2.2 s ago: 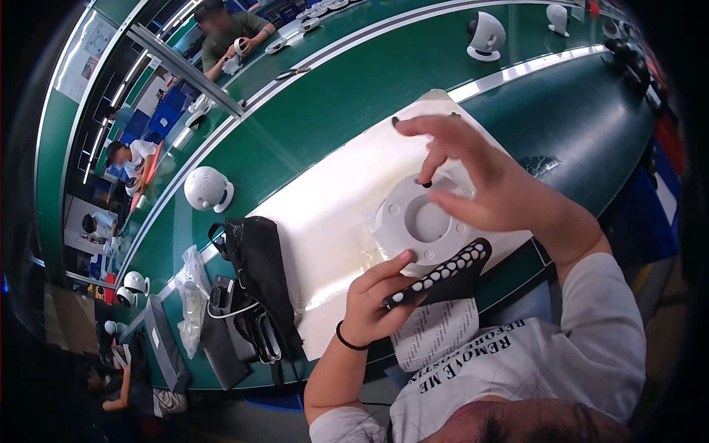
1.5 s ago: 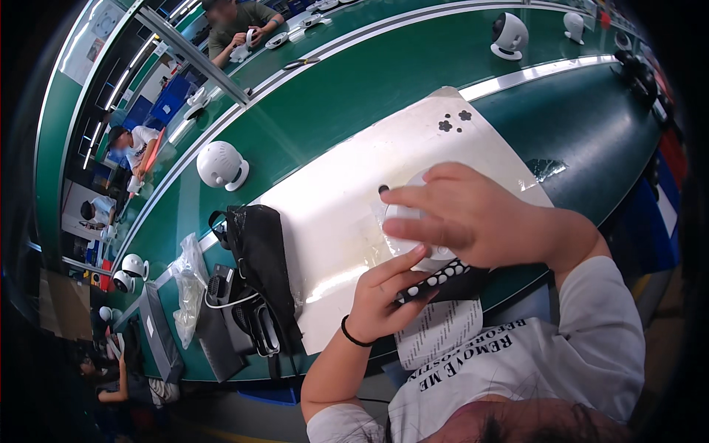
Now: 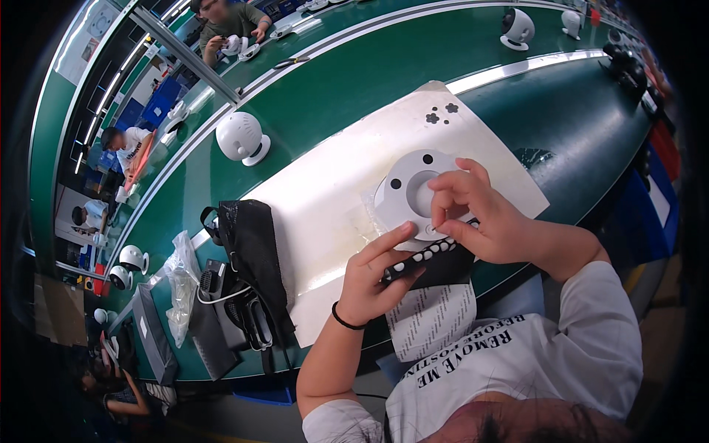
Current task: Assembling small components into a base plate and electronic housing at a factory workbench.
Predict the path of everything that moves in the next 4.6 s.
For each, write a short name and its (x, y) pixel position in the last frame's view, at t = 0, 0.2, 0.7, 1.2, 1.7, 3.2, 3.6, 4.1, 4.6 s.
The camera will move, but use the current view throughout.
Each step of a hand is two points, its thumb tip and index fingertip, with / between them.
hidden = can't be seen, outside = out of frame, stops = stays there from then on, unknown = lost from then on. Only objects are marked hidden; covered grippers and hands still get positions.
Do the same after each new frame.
white round camera with ring base: (414, 195) (414, 195) (414, 195) (414, 195) (414, 195) (419, 192) (419, 66) (438, 49) (438, 49)
white round camera with ring base: (241, 137) (241, 137) (241, 137) (241, 137) (241, 137) (241, 137) (241, 137) (343, 69) (367, 77)
black adhesive pad sheet with white backing: (432, 271) (432, 272) (431, 271) (430, 273) (436, 265) (437, 263) stops
left hand: (415, 271)/(408, 255) (415, 271)/(409, 257) (412, 268)/(409, 258) (412, 269)/(404, 266) (411, 271)/(401, 265) (412, 270)/(403, 264) (411, 259)/(400, 253) (409, 250)/(406, 238) (412, 254)/(407, 236)
right hand: (447, 231)/(426, 193) (444, 229)/(423, 190) (450, 246)/(439, 233) (446, 257)/(442, 255) (472, 216)/(453, 166) (457, 186)/(448, 178) (418, 81)/(411, 71) (365, 105)/(368, 96) (387, 102)/(391, 88)

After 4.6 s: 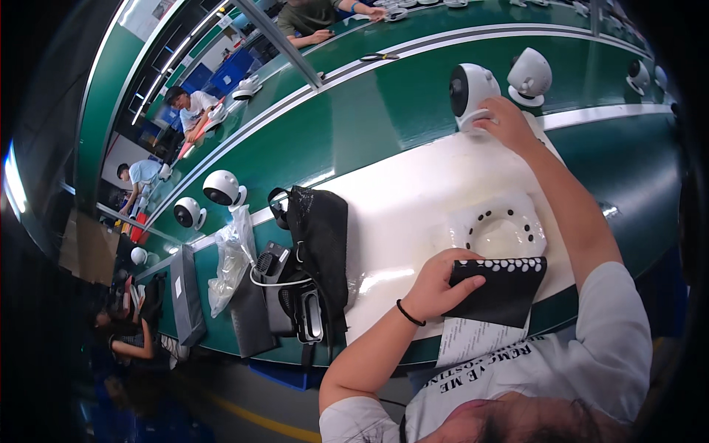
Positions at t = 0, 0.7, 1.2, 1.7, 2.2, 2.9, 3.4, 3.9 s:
white round camera with ring base: (474, 95) (520, 245) (528, 239) stops
black adhesive pad sheet with white backing: (495, 292) (506, 304) (491, 320) (483, 329) (490, 312) stops
left hand: (479, 282)/(478, 263) (484, 307)/(487, 294) (479, 305)/(472, 300) (472, 298)/(463, 302) (468, 289)/(466, 280) (466, 291)/(451, 292) (476, 298)/(458, 295) (466, 297)/(443, 297)
right hand: (478, 121)/(484, 107) (536, 216)/(527, 206) (504, 309)/(500, 299) (490, 324)/(472, 326) (506, 298)/(497, 278) (493, 290)/(487, 263) (488, 294)/(473, 279) (510, 292)/(493, 276)

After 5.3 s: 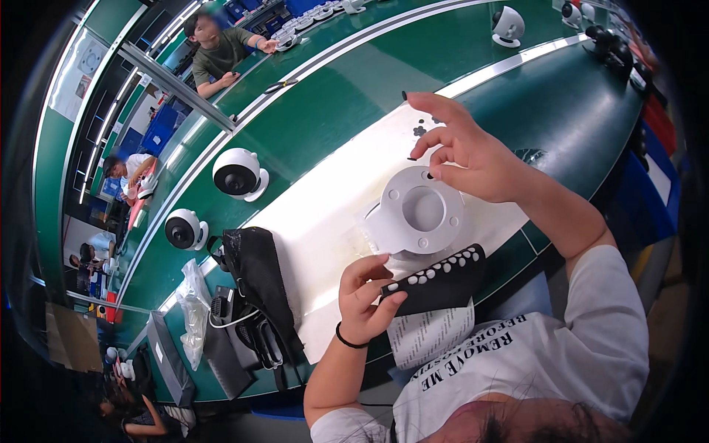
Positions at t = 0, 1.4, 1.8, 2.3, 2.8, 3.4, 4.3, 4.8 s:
black adhesive pad sheet with white backing: (435, 286) hidden (435, 289) (434, 289) (433, 292) (429, 301) (435, 308) (440, 317)
small black round pad: (404, 96) (368, 152) (380, 193) (394, 195) stops
right hand: (441, 165)/(414, 103) (407, 190)/(364, 133) (418, 212)/(384, 192) (435, 241)/(409, 198) (436, 271)/(417, 247) (421, 288)/(387, 262) (437, 303)/(426, 312) (445, 315)/(440, 322)

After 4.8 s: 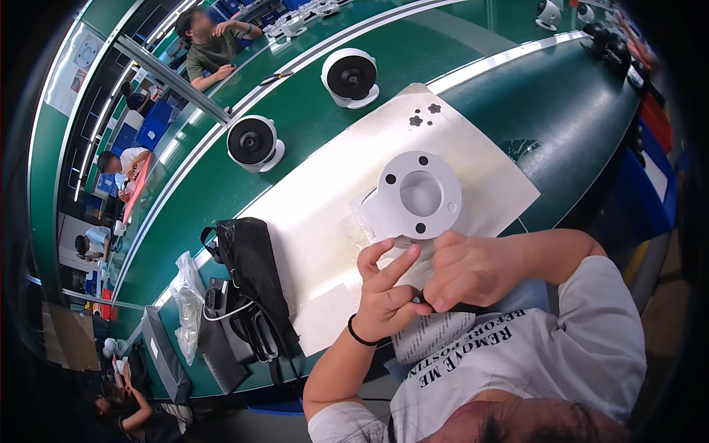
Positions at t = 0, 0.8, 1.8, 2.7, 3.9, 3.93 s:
black adhesive pad sheet with white backing: (439, 306) (443, 303) (440, 306) (450, 305) (444, 279) (444, 278)
left hand: (434, 306)/(411, 298) (431, 298)/(406, 300) (422, 293)/(403, 298) (425, 302)/(403, 303) (401, 287)/(396, 276) (403, 285)/(397, 274)
right hand: (445, 303)/(440, 309) (438, 295)/(426, 277) (450, 296)/(442, 295) (452, 271)/(451, 241) (396, 96)/(401, 89) (385, 104)/(389, 94)

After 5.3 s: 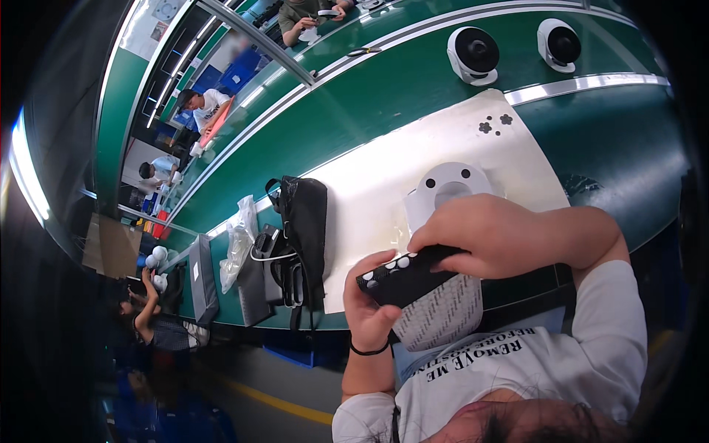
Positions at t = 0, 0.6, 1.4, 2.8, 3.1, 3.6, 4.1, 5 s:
white round camera with ring base: (445, 190) (445, 190) (445, 190) (449, 204) (467, 109) (492, 55) (519, 65) (519, 65)
black adhesive pad sheet with white backing: (415, 279) (428, 286) (459, 270) (475, 266) (478, 267) (474, 263) (444, 216) (451, 223)
small black round pad: (465, 173) (465, 173) (465, 173) (462, 178) (478, 74) hidden hidden hidden
small black round pad: (430, 183) (430, 183) (430, 183) (427, 189) (452, 81) hidden hidden hidden
small black round pad: (446, 233) (446, 233) (446, 233) (441, 238) (476, 116) hidden hidden hidden
left hand: (396, 297)/(386, 267) (414, 290)/(409, 275) (436, 289)/(428, 278) (450, 279)/(446, 265) (454, 280)/(451, 264) (453, 275)/(445, 254) (429, 206)/(421, 189) (419, 209)/(414, 220)
right hand: (447, 272)/(422, 251) (463, 278)/(453, 253) (482, 210)/(477, 205) (472, 204)/(467, 207) (487, 92)/(481, 98) (484, 91)/(486, 85) (448, 216)/(432, 171) (438, 207)/(432, 190)

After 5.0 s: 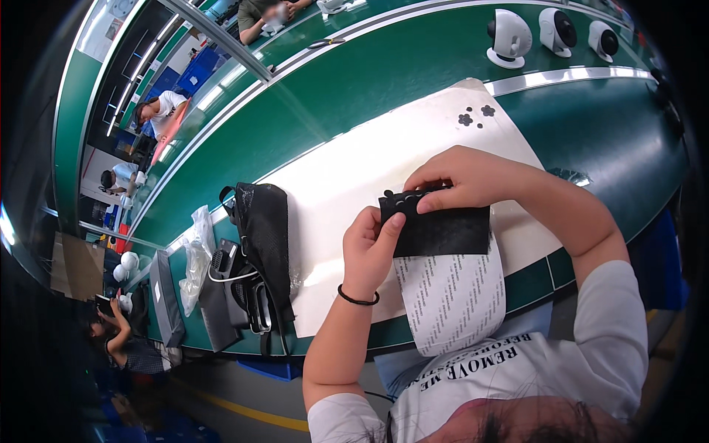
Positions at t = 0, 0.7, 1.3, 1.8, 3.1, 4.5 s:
black adhesive pad sheet with white backing: (438, 229) (440, 230) (447, 244) (463, 251) (471, 263) (471, 262)
left hand: (398, 214)/(393, 228) (402, 217)/(385, 201) (412, 235)/(399, 217) (424, 254)/(415, 232) (429, 268)/(421, 243) (432, 269)/(419, 263)
right hand: (423, 212)/(412, 191) (428, 214)/(416, 193) (427, 210)/(410, 201) (438, 219)/(419, 226) (441, 236)/(428, 236) (437, 245)/(430, 235)

